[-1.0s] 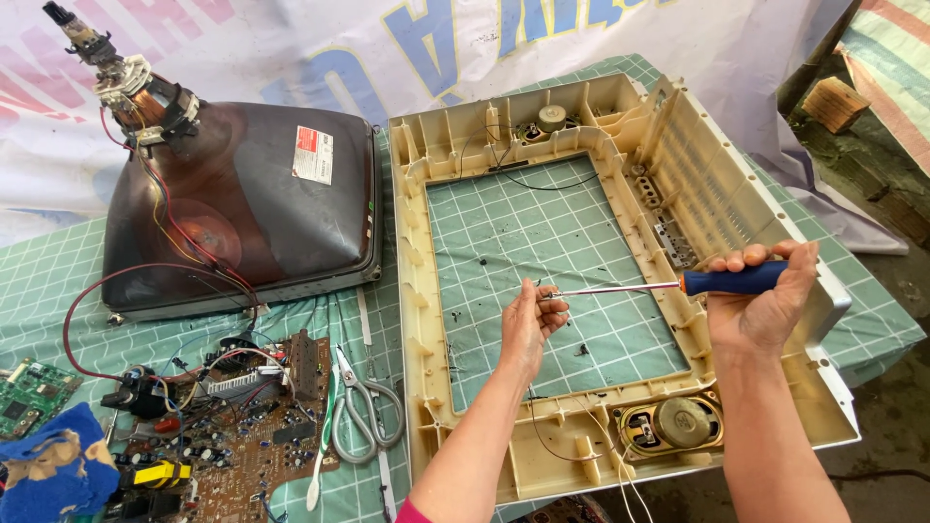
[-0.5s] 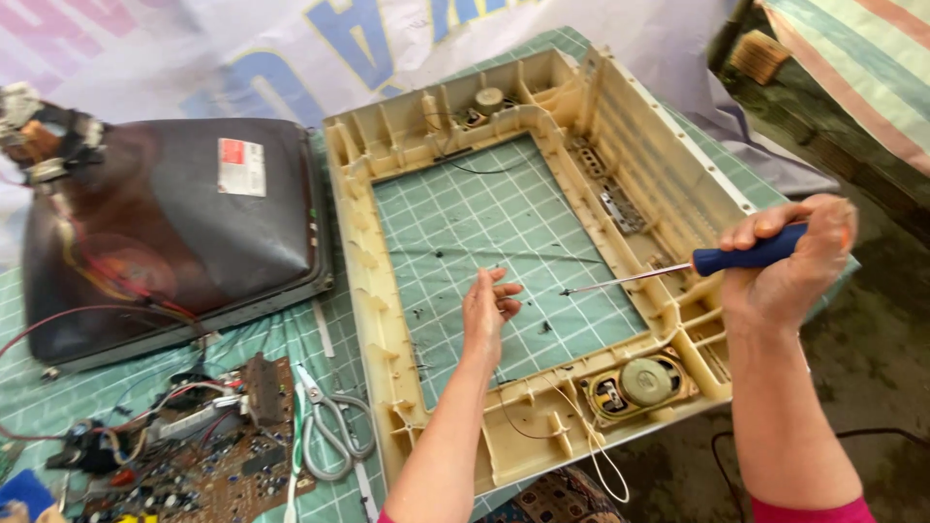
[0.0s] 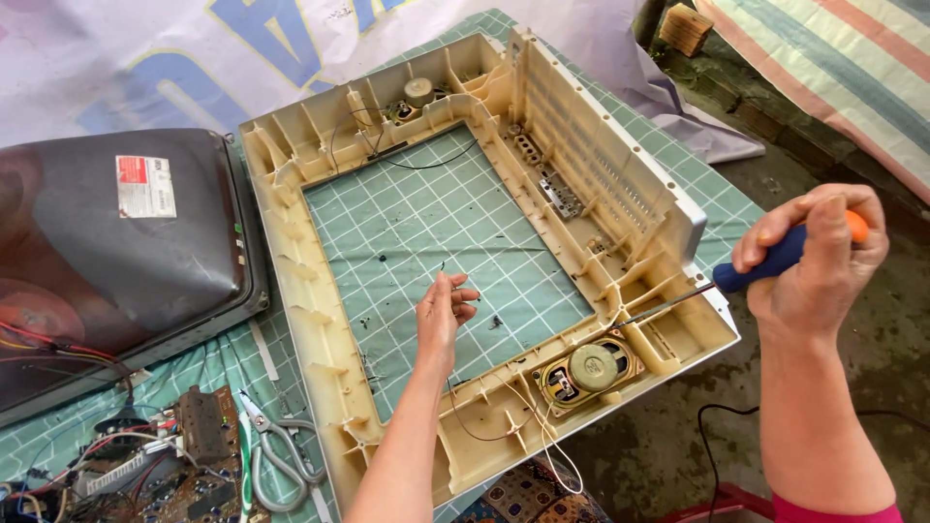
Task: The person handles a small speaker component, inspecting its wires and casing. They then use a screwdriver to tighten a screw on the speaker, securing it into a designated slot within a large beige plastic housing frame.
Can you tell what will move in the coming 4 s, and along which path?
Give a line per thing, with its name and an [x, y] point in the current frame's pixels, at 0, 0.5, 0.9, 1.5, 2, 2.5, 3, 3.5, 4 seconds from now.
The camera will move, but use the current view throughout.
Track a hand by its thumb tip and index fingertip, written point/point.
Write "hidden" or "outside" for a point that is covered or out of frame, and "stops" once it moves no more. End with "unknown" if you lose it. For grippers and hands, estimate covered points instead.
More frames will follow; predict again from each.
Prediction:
blue and orange screwdriver: [729, 276] [738, 287] [723, 303] [726, 343] [725, 347] [717, 351] [722, 372] [721, 373] [709, 376]
left hand: [440, 274]/[467, 278] [470, 285]/[484, 289] [498, 305]/[503, 313] [502, 314]/[505, 316] [509, 320]/[511, 323] [513, 323]/[515, 322] [586, 324]/[585, 312] [602, 312]/[599, 324] [602, 318]/[607, 322]
right hand: [827, 197]/[808, 214] [818, 212]/[800, 229] [767, 280]/[751, 272] [720, 357]/[710, 345] [763, 410]/[749, 390] [729, 403]/[738, 382] [716, 399]/[729, 383] [713, 405]/[729, 390] [699, 415]/[722, 387]

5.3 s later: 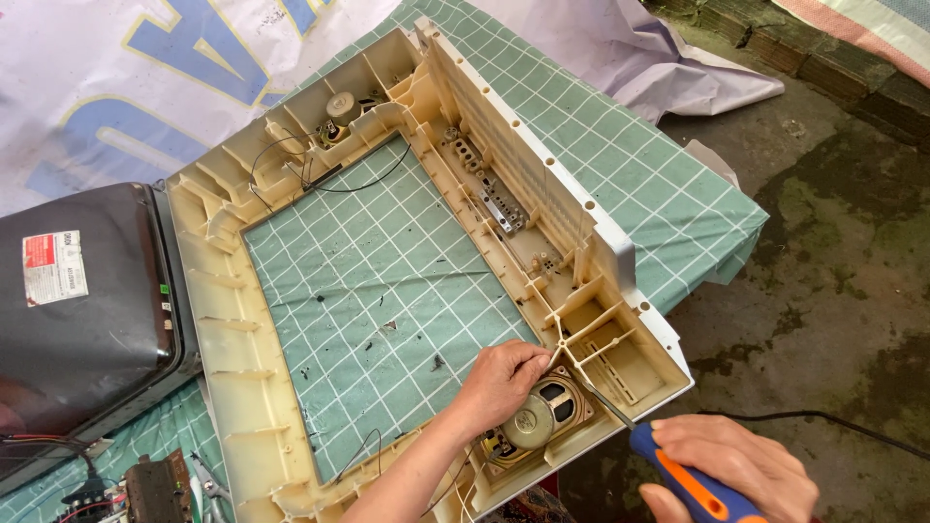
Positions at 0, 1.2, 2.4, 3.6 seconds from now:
blue and orange screwdriver: [647, 440] [647, 430] [631, 433] [616, 447]
right hand: [637, 477]/[663, 446] [653, 460]/[672, 431] [639, 468]/[644, 433] [609, 510]/[619, 441]

